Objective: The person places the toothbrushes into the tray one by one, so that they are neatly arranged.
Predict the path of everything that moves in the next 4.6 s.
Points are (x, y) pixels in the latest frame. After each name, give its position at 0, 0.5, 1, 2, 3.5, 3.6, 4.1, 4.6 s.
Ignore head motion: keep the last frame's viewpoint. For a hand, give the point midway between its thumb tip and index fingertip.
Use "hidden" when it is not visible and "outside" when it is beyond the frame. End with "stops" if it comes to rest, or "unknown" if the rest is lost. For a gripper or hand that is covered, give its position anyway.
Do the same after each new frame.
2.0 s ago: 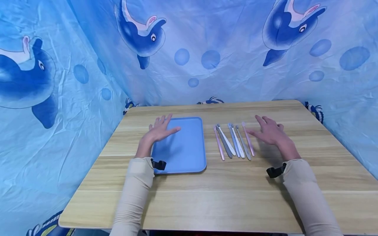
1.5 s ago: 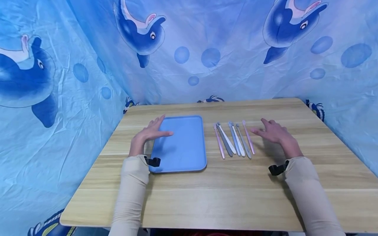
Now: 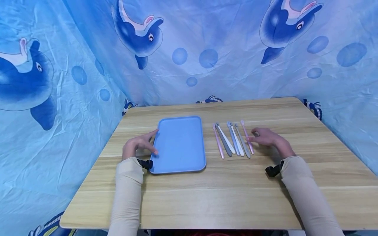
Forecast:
pink toothbrush: (247, 137) (247, 137) (247, 137) (248, 137) (248, 137) (248, 137) (247, 133) (231, 126)
right hand: (247, 135) (246, 136) (245, 135) (246, 134) (243, 141) (243, 141) (242, 133) (227, 123)

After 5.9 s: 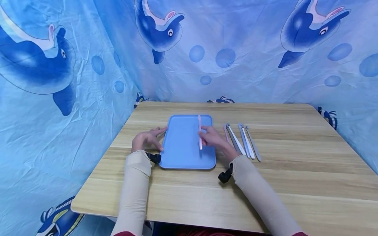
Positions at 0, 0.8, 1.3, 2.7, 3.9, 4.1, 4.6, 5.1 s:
pink toothbrush: (200, 132) (185, 136) (177, 138) (168, 138) stops
right hand: (195, 129) (179, 134) (171, 137) (162, 143) (161, 144) (161, 145) (165, 140) (175, 131)

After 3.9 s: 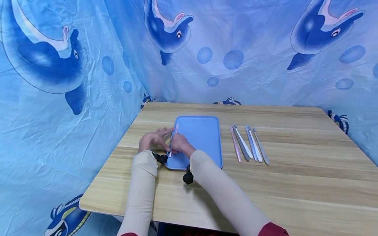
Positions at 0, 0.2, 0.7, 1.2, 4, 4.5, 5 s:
right hand: (168, 145) (168, 145) (172, 141) (182, 132) (260, 130) (262, 133) (260, 137)

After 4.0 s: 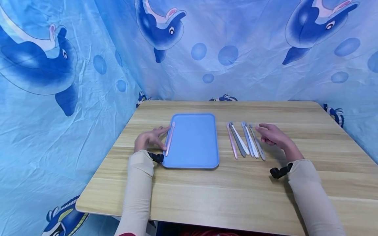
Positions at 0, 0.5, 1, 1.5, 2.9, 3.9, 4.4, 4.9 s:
gray toothbrush: (258, 142) (258, 142) (258, 142) (258, 142) (260, 140) (255, 133) (239, 132) (225, 133)
right hand: (256, 126) (258, 129) (256, 134) (255, 136) (257, 135) (251, 128) (235, 128) (220, 129)

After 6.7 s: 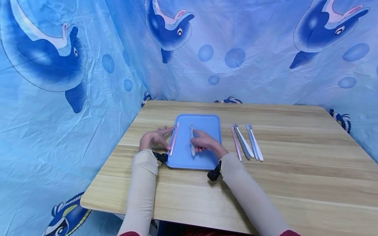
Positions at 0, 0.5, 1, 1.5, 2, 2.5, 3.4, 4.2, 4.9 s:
gray toothbrush: (193, 140) (185, 140) (180, 141) stops
right hand: (188, 136) (180, 136) (176, 136) (176, 135) (177, 135) (175, 135) (177, 134) (191, 127) (211, 125)

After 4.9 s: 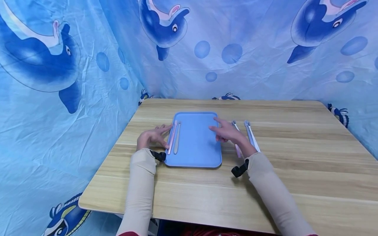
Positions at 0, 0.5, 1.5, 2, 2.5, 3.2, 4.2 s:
right hand: (209, 122) (228, 118) (252, 128) (253, 133) (253, 135) (254, 135) (256, 133)

